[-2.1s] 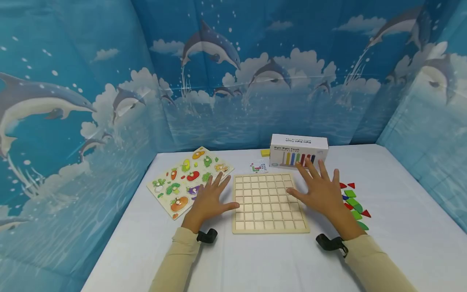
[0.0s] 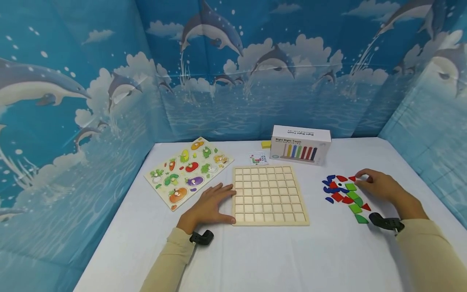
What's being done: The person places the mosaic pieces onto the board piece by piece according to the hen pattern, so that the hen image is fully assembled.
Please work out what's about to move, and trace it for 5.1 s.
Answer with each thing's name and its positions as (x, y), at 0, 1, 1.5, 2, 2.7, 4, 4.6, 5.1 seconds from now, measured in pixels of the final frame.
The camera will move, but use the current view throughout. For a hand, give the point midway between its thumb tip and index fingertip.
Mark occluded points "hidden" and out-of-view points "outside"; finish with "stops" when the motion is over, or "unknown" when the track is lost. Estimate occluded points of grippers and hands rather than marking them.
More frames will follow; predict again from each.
red triangle mosaic piece: (352, 178) (353, 179) (353, 179) (353, 175) (303, 169) (239, 185) stops
right hand: (364, 182) (363, 181) (363, 183) (362, 179) (314, 171) (249, 185) stops

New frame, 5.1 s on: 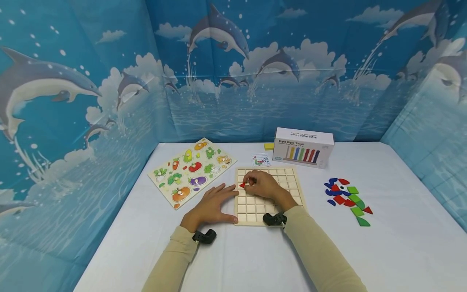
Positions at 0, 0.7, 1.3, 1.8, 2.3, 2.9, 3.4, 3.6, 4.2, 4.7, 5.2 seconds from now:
right hand: (251, 186) (252, 185) (252, 185) (262, 179) (318, 175) (354, 184) (357, 179) stops

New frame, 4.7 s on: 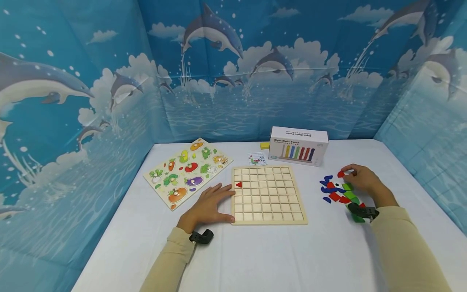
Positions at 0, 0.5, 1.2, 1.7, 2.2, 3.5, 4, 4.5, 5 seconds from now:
red quarter-circle mosaic piece: (341, 174) (341, 174) (336, 171) (312, 166) (273, 165) (246, 177) stops
right hand: (351, 176) (351, 176) (346, 173) (322, 169) (283, 167) (256, 179) stops

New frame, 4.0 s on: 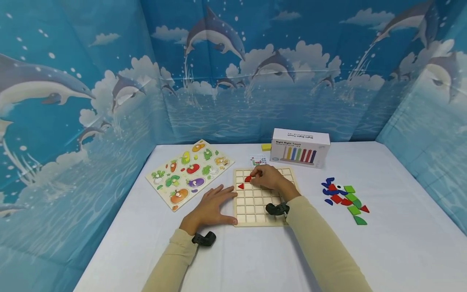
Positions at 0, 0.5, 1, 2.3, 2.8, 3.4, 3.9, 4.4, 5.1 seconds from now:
right hand: (258, 180) (257, 179) (257, 179) (292, 180) (354, 184) (346, 185) stops

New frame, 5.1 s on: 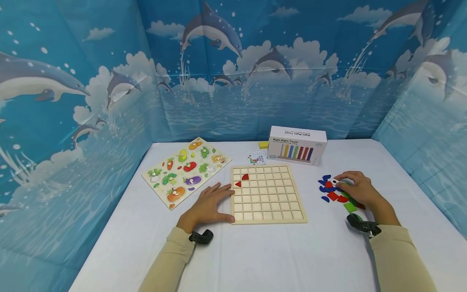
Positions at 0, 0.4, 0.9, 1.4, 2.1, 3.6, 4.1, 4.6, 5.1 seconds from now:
white eye mosaic piece with black dot: (334, 182) (334, 182) (334, 182) (335, 182) (337, 179) (268, 178) (246, 180) stops
right hand: (342, 182) (342, 182) (342, 182) (343, 181) (344, 179) (277, 179) (254, 180) stops

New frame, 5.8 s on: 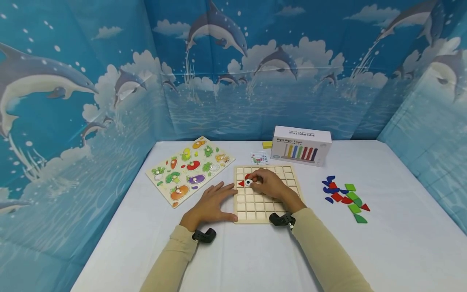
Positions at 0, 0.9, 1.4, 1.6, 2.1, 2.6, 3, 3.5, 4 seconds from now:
right hand: (256, 183) (256, 182) (256, 185) (261, 188) (294, 197) (337, 204) (361, 197) (364, 186) (362, 189)

